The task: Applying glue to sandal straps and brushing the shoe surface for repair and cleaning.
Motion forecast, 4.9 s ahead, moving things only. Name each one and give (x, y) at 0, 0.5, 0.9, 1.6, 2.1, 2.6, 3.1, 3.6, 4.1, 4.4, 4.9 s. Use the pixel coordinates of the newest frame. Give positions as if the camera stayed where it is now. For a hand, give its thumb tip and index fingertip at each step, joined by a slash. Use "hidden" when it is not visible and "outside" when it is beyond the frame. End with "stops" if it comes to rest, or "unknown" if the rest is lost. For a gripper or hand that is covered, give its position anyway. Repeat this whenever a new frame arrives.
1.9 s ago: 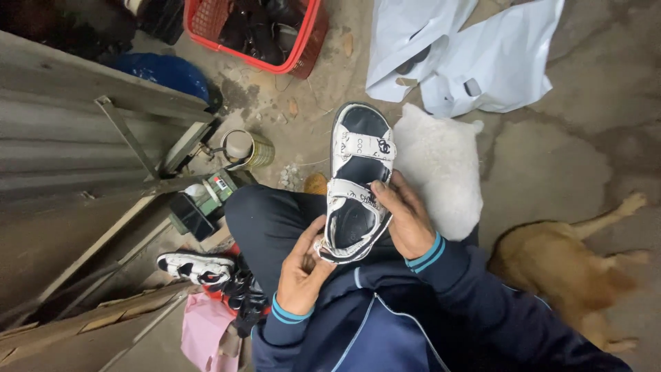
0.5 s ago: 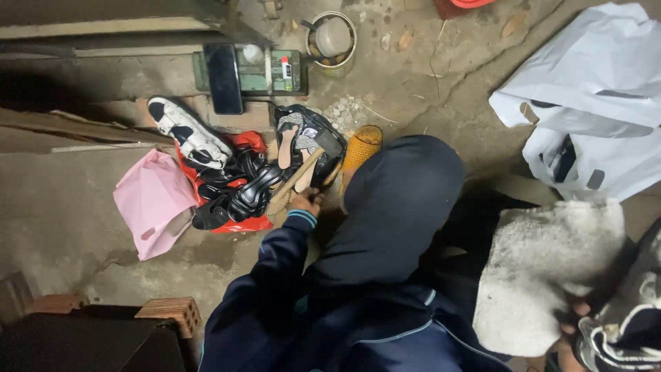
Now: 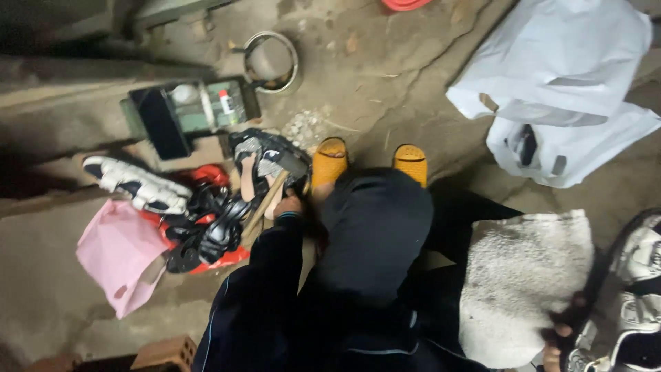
white and black strap sandal: (574, 276) (553, 258) (518, 222) (561, 299) (480, 241) (492, 259) (520, 286) (486, 259) (487, 247) (520, 280) (527, 274)
yellow wooden shoe brush: (283, 195) (261, 196) (232, 199) (375, 267) (295, 249) (569, 325) (618, 320) (574, 314) (607, 246) (574, 251) (515, 242)
left hand: (294, 192)/(290, 193) (283, 204)/(279, 194) (236, 206)/(201, 184) (353, 274)/(338, 243) (295, 290)/(276, 249) (488, 344)/(523, 325) (529, 336)/(567, 316) (509, 317)/(512, 300) (532, 284)/(551, 257) (513, 274)/(537, 239) (475, 282)/(483, 248)

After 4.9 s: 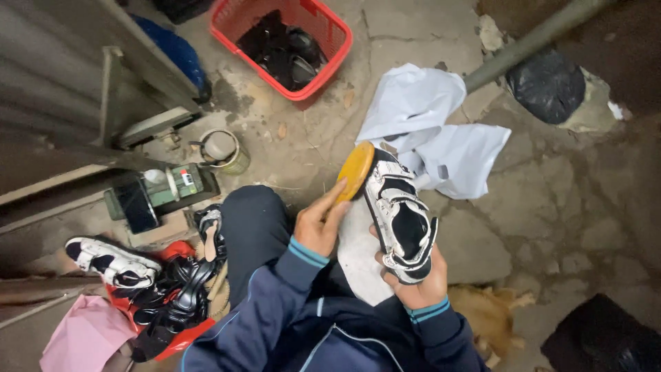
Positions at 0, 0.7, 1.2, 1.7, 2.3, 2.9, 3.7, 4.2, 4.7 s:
white and black strap sandal: (397, 212) (409, 200) (413, 198) (426, 191) (431, 189) (437, 175) (389, 176) (454, 173) (407, 169)
yellow wooden shoe brush: (354, 173) (383, 218) (390, 205) (388, 220) (437, 286) (402, 256) (379, 230) (350, 224) (384, 218)
left hand: (347, 210)/(345, 187) (364, 249)/(367, 221) (379, 248)/(380, 218) (369, 257)/(372, 228) (405, 317)/(416, 287) (383, 296)/(390, 264) (370, 254)/(372, 225) (337, 266)/(340, 236) (374, 258)/(374, 230)
right hand: (430, 234)/(389, 218) (427, 228)/(406, 214) (431, 213)/(408, 201) (442, 213)/(413, 198) (453, 206)/(422, 190) (467, 220)/(437, 188) (395, 235)/(425, 219) (475, 207)/(455, 182) (409, 230)/(428, 212)

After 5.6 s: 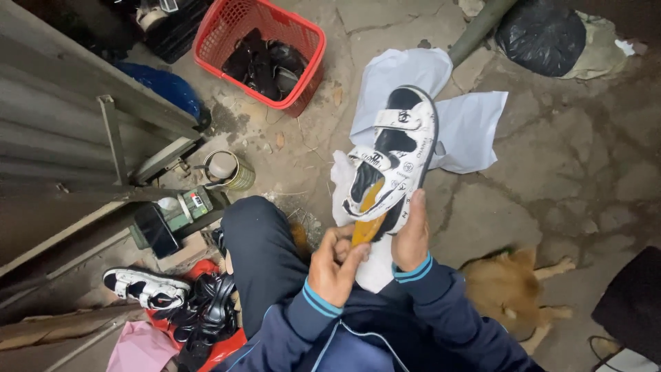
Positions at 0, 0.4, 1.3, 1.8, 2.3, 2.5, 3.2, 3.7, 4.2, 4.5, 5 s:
white and black strap sandal: (397, 157) (406, 159) (366, 194) (364, 194) (371, 190) (358, 198) (428, 238) (428, 235) (421, 233) (409, 234) (411, 237)
yellow wooden shoe brush: (369, 212) (342, 239) (347, 200) (346, 195) (349, 233) (331, 219) (351, 209) (364, 180) (344, 162) (408, 213) (404, 221)
left hand: (364, 250)/(356, 235) (328, 277)/(323, 251) (341, 238)/(333, 218) (338, 242)/(334, 212) (336, 273)/(334, 240) (327, 270)/(321, 236) (342, 236)/(335, 208) (356, 207)/(347, 193) (338, 189)/(324, 169) (381, 228)/(383, 203) (378, 232)/(380, 208)
right hand: (400, 214)/(423, 196) (439, 190)/(414, 166) (391, 230)/(383, 210) (389, 224)/(378, 203) (401, 219)/(382, 201) (388, 236)/(392, 216) (464, 239)/(443, 248) (458, 225)/(440, 240) (458, 236)/(432, 254) (436, 234)/(418, 219) (443, 236)/(420, 224)

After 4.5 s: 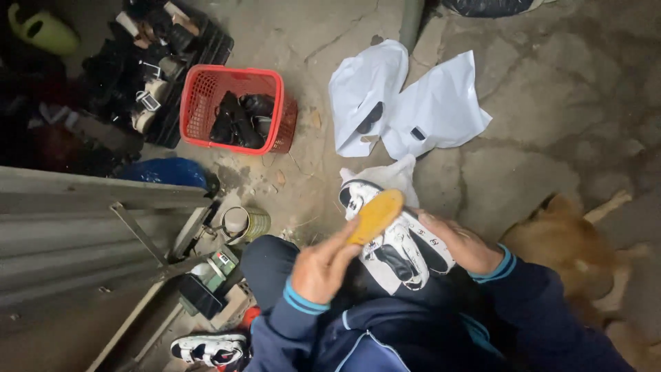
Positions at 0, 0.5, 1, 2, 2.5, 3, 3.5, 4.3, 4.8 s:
white and black strap sandal: (395, 232) (391, 237) (369, 211) (373, 156) (392, 165) (362, 200) (352, 210) (372, 220) (389, 225)
yellow wooden shoe brush: (375, 217) (372, 226) (366, 218) (376, 209) (354, 247) (314, 217) (316, 211) (317, 204) (348, 193)
left hand: (352, 240)/(350, 215) (349, 244)/(347, 221) (341, 248)/(340, 222) (363, 251)/(354, 225) (341, 277)/(332, 257) (321, 261)/(311, 239) (317, 248)/(306, 228) (309, 238)/(298, 217) (335, 223)/(329, 202)
right hand: (417, 225)/(402, 215) (418, 227)/(399, 221) (407, 212)/(391, 198) (401, 179)/(399, 158) (422, 185)/(399, 173) (408, 201)/(366, 217) (392, 208)/(357, 228) (409, 226)/(396, 210) (413, 228)/(402, 210)

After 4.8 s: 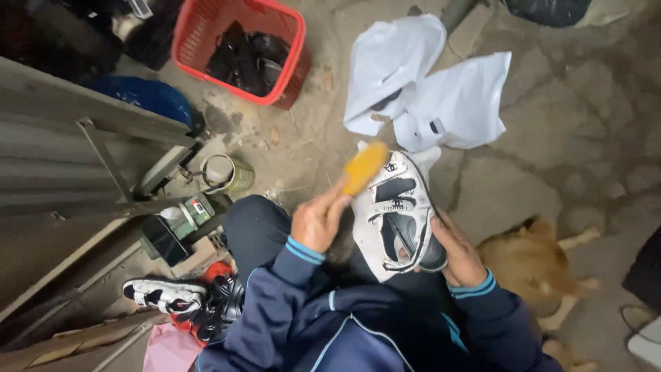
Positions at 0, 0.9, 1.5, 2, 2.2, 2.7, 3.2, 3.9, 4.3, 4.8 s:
white and black strap sandal: (401, 212) (408, 197) (388, 198) (390, 202) (388, 202) (388, 185) (378, 195) (378, 190) (405, 203) (408, 202)
yellow wooden shoe brush: (365, 168) (359, 180) (377, 192) (364, 183) (363, 182) (388, 214) (386, 192) (395, 208) (364, 189) (370, 210)
left hand: (344, 198)/(342, 174) (340, 209)/(341, 183) (354, 219)/(358, 192) (346, 212)/(345, 186) (344, 210)/(343, 183) (359, 242)/(364, 213) (360, 218)/(362, 195) (363, 238)/(370, 215) (342, 221)/(343, 200) (347, 237)/(346, 224)
right hand: (428, 221)/(416, 199) (430, 222)/(448, 174) (414, 189)/(418, 160) (397, 227)/(400, 210) (410, 202)/(401, 195) (461, 179)/(408, 170) (435, 192)/(405, 176) (451, 192)/(412, 174) (417, 213)/(437, 179) (436, 205)/(444, 183)

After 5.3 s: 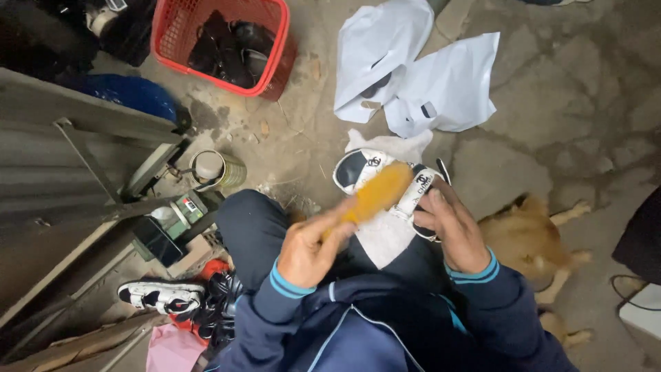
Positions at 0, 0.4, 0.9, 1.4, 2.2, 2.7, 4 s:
white and black strap sandal: (393, 188) (396, 193) (394, 192) (394, 194) (388, 178) (386, 198) (360, 131)
yellow wooden shoe brush: (379, 193) (367, 184) (369, 178) (366, 188) (338, 179) (351, 162) (369, 163)
left hand: (357, 228)/(357, 210) (349, 216)/(348, 190) (361, 213)/(355, 187) (358, 215)/(347, 182) (330, 218)/(324, 185) (335, 198)/(334, 171) (355, 209)/(345, 177)
right hand: (434, 192)/(428, 180) (391, 290)/(379, 268) (463, 357)/(444, 309) (477, 185)/(445, 184) (420, 197)/(406, 168) (416, 216)/(406, 184) (397, 173)/(395, 140)

